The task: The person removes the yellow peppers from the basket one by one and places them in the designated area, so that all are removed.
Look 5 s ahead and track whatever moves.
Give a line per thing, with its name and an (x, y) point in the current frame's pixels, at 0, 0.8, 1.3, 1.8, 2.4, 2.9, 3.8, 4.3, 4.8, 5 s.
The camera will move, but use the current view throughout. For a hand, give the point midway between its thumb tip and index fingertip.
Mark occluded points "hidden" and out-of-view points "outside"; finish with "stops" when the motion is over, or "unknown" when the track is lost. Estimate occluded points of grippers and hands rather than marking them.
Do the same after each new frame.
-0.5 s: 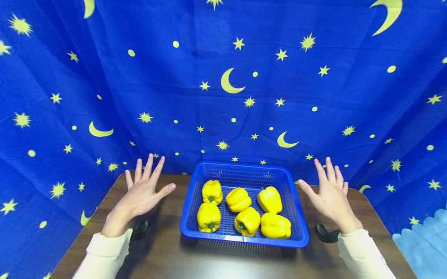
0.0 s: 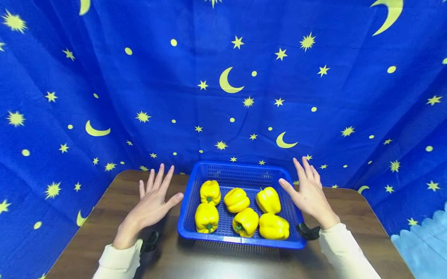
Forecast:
yellow bell pepper: (210, 192) (210, 192) (210, 192) (210, 192) (210, 192) (210, 192) (209, 192) (211, 184) (223, 180) (229, 179)
left hand: (176, 179) (189, 192) (193, 197) (194, 203) (195, 208) (194, 209) unknown
right hand: (286, 169) (251, 166) (229, 168) (220, 171) (213, 176) (209, 182) (206, 190) (209, 181) (220, 176) (226, 176)

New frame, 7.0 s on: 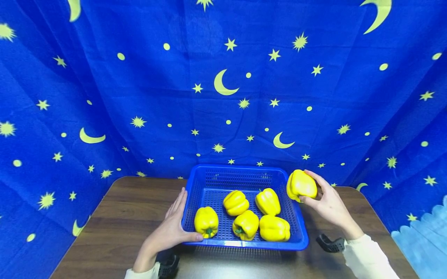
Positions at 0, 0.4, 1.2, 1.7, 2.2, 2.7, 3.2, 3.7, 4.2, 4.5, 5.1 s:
yellow bell pepper: (302, 186) (307, 186) (310, 193) (309, 197) (309, 198) (306, 197) stops
right hand: (301, 184) (307, 185) (310, 191) (308, 196) (310, 196) (310, 196) (311, 186) (296, 177) (269, 177) (254, 176) (234, 181)

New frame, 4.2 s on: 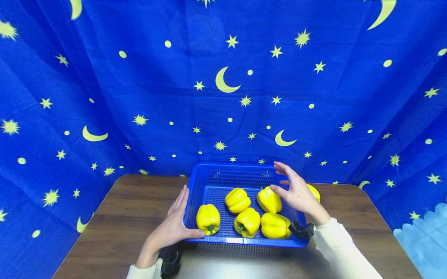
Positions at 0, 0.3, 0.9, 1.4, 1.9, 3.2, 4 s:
right hand: (271, 175) (255, 174) (236, 179) (231, 191) (232, 199) stops

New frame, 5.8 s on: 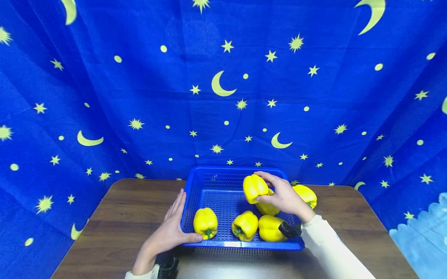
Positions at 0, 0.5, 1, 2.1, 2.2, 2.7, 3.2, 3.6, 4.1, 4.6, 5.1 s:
yellow bell pepper: (256, 189) (281, 188) (301, 189) (325, 189) (325, 189) (330, 191) (329, 195) (328, 197) stops
right hand: (253, 187) (279, 186) (300, 186) (325, 187) (327, 188) (332, 189) (330, 192) (330, 195) (328, 198) (327, 197) (331, 195)

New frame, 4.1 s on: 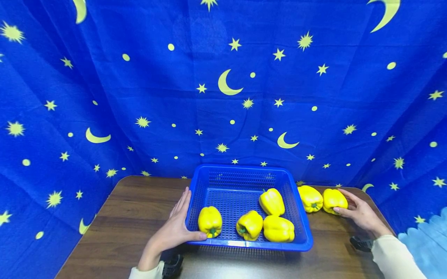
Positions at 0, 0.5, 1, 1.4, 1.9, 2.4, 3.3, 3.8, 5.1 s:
right hand: (335, 199) (334, 198) (337, 197) (337, 191) (315, 181) (288, 181) (259, 189) (261, 198) (268, 193)

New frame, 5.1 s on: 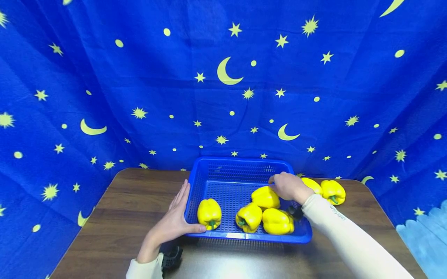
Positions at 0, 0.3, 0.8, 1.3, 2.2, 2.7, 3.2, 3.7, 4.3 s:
yellow bell pepper: (265, 198) (265, 198) (259, 197) (261, 196) (271, 184) (286, 183) (310, 176) (324, 179) (340, 179)
right hand: (268, 186) (265, 187) (258, 198) (257, 197) (271, 183) (288, 181) (312, 176) (327, 180) (343, 180)

